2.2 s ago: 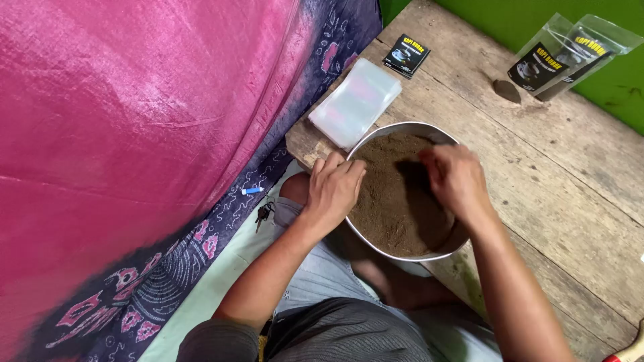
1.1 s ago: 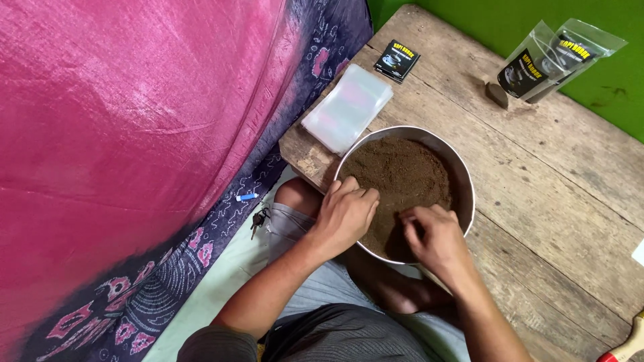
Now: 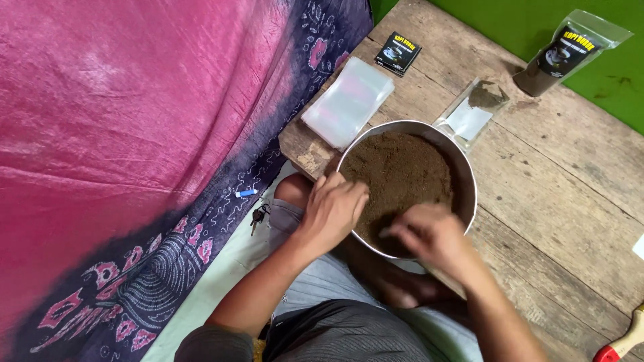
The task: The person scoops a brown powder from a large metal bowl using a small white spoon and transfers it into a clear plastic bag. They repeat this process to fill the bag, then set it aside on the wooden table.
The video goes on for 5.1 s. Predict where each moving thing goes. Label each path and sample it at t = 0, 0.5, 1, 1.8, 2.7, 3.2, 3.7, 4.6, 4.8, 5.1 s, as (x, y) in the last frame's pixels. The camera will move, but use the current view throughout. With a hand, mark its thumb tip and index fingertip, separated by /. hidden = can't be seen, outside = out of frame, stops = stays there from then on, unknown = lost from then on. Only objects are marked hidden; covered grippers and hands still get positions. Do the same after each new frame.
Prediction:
small white plastic spoon: (387, 232) (393, 204) (423, 174) (382, 200) hidden hidden hidden hidden hidden hidden
left hand: (364, 196)/(362, 195) (358, 186)/(359, 181) (358, 185)/(359, 182) (357, 187)/(360, 185) (360, 171)/(360, 180) (353, 173)/(357, 172) (361, 188)/(363, 185) (370, 199)/(365, 199) (369, 178)/(363, 182) (361, 184)/(354, 185)
right hand: (395, 231)/(400, 235) (402, 205)/(402, 205) (431, 181)/(430, 175) (401, 209)/(398, 210) (432, 221)/(432, 219) (411, 189)/(409, 174) (397, 199)/(393, 200) (394, 214)/(397, 212) (407, 185)/(417, 186) (377, 212)/(376, 212)

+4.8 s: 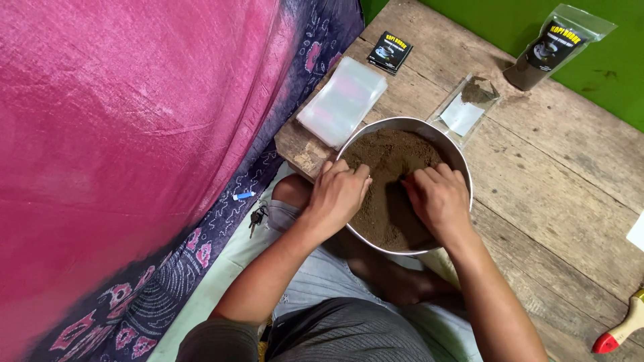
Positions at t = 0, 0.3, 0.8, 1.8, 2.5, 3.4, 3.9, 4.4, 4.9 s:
small white plastic spoon: hidden hidden hidden hidden (417, 180) hidden hidden (391, 232) (376, 227)
left hand: (368, 179)/(363, 183) (360, 185)/(354, 186) (370, 192)/(365, 198) (360, 169)/(359, 161) (356, 165)/(357, 159) (357, 192)/(358, 194) (368, 200)/(364, 201) (365, 178)/(363, 176) (362, 176)/(364, 172)
right hand: (406, 185)/(416, 186) (377, 213)/(376, 213) (402, 231)/(404, 228) (398, 191)/(394, 189) (438, 192)/(433, 191) (433, 211)/(433, 210) (433, 226)/(438, 225) (399, 223)/(401, 218) (391, 214)/(390, 219)

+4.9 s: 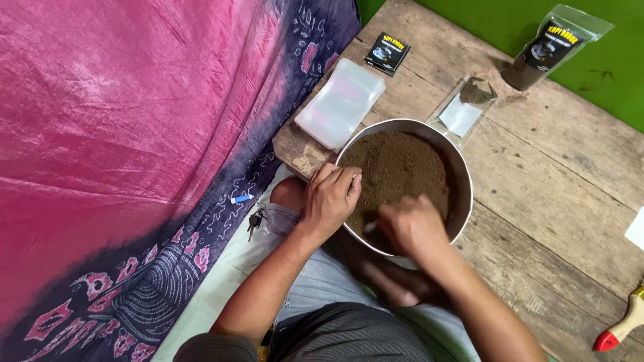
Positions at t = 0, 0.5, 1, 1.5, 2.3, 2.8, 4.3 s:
small white plastic spoon: (371, 227) (377, 214) (400, 224) (419, 165) (389, 155) (370, 148) hidden
left hand: (357, 176)/(359, 172) (353, 173)/(355, 168) (352, 174)/(353, 170) (349, 175)/(349, 172) (344, 172)/(348, 168) (345, 171)/(348, 166) (365, 178)/(366, 175)
right hand: (387, 215)/(385, 219) (391, 205)/(397, 211) (410, 218)/(420, 216) (427, 171)/(438, 174) (408, 151)/(408, 154) (387, 151)/(384, 154) (431, 192)/(435, 194)

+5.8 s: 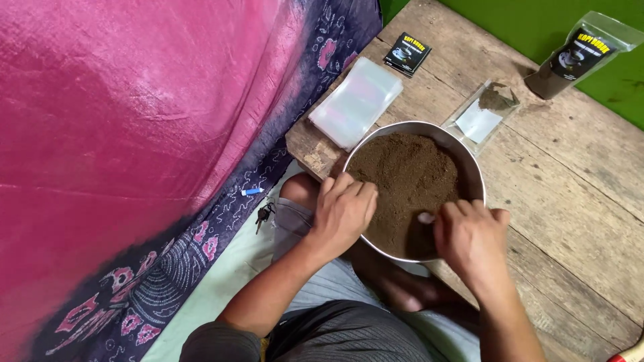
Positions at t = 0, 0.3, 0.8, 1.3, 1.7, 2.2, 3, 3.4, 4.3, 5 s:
small white plastic spoon: (427, 217) (428, 204) (429, 182) (431, 160) (420, 177) (406, 200) (416, 225) (421, 237) (395, 234) (399, 228)
left hand: (374, 193)/(371, 197) (383, 201)/(377, 204) (378, 185)/(373, 188) (372, 174)/(370, 171) (373, 175)/(371, 172) (373, 172)/(374, 168) (382, 198)/(380, 198) (390, 215)/(388, 213) (381, 222)/(376, 224) (378, 207)/(376, 205)
right hand: (437, 225)/(444, 227) (417, 232)/(425, 234) (421, 197)/(425, 196) (444, 170)/(448, 169) (438, 174)/(430, 174) (418, 203)/(422, 205) (417, 233)/(426, 237) (409, 236)/(422, 243) (413, 240)/(411, 238) (420, 226)/(421, 224)

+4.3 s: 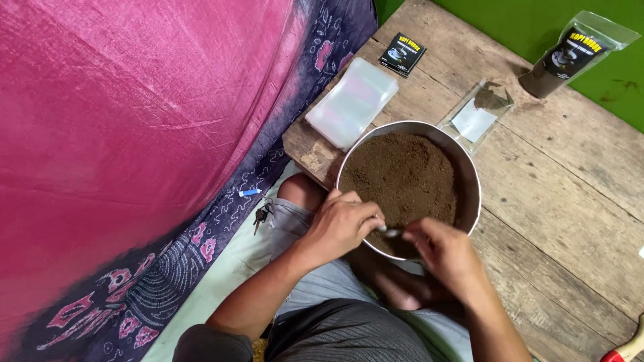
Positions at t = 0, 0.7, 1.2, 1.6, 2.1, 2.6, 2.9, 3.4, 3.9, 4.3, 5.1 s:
small white plastic spoon: (393, 232) (398, 227) (416, 210) (431, 196) (449, 207) stops
clear labeled pouch with a little brown powder: (476, 116) (476, 116) (476, 116) (476, 116) (489, 123) (491, 119) (496, 88) (419, 125) (356, 234) (359, 221) (353, 210)
short white plastic piece: (381, 228) hidden hidden hidden (377, 186) (377, 186) (377, 186) (377, 186) hidden hidden hidden
left hand: (379, 220)/(374, 223) (376, 206)/(375, 204) (369, 193)/(370, 191) (391, 166)/(398, 131) (445, 126)/(443, 126) (457, 126)/(459, 114) (459, 98)/(461, 92) (381, 149)/(386, 143) (343, 285)/(384, 184) (357, 268)/(381, 172) (368, 242)/(384, 168)
right hand: (411, 239)/(409, 236) (418, 224)/(420, 222) (426, 199)/(430, 198) (438, 211)/(437, 208) (492, 218)/(491, 208) (494, 217)/(496, 209) (513, 210)/(516, 199) (449, 155)/(456, 151) (387, 212)/(385, 207) (385, 195)/(384, 185) (374, 213)/(372, 195)

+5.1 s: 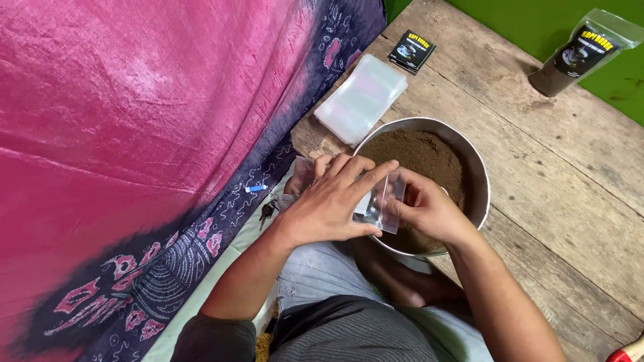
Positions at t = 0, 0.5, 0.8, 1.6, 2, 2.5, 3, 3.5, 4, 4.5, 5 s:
small white plastic spoon: (445, 191) (445, 191) (445, 191) (444, 181) (436, 182) (437, 182) (433, 184) (433, 189) (428, 191) (435, 185) (433, 184)
clear labeled pouch with a little brown powder: (364, 201) (364, 202) (351, 189) (350, 184) (348, 187) (349, 186) (351, 190) (352, 190) (354, 191) stops
left hand: (377, 234)/(395, 161) (382, 239)/(395, 170) (369, 218)/(377, 161) (368, 209)/(373, 155) (369, 212)/(373, 157) (368, 210)/(372, 157) (372, 212)/(375, 161) (371, 211)/(376, 163) (373, 213)/(378, 164) (375, 214)/(378, 164) (379, 215)/(381, 162)
right hand: (383, 206)/(381, 189) (375, 208)/(379, 188) (450, 182)/(452, 170) (454, 192)/(457, 192) (447, 185)/(446, 185) (445, 183)/(448, 191) (444, 188)/(447, 191) (444, 191)/(445, 192) (441, 192)/(432, 193) (451, 187)/(442, 184) (455, 183)/(441, 181)

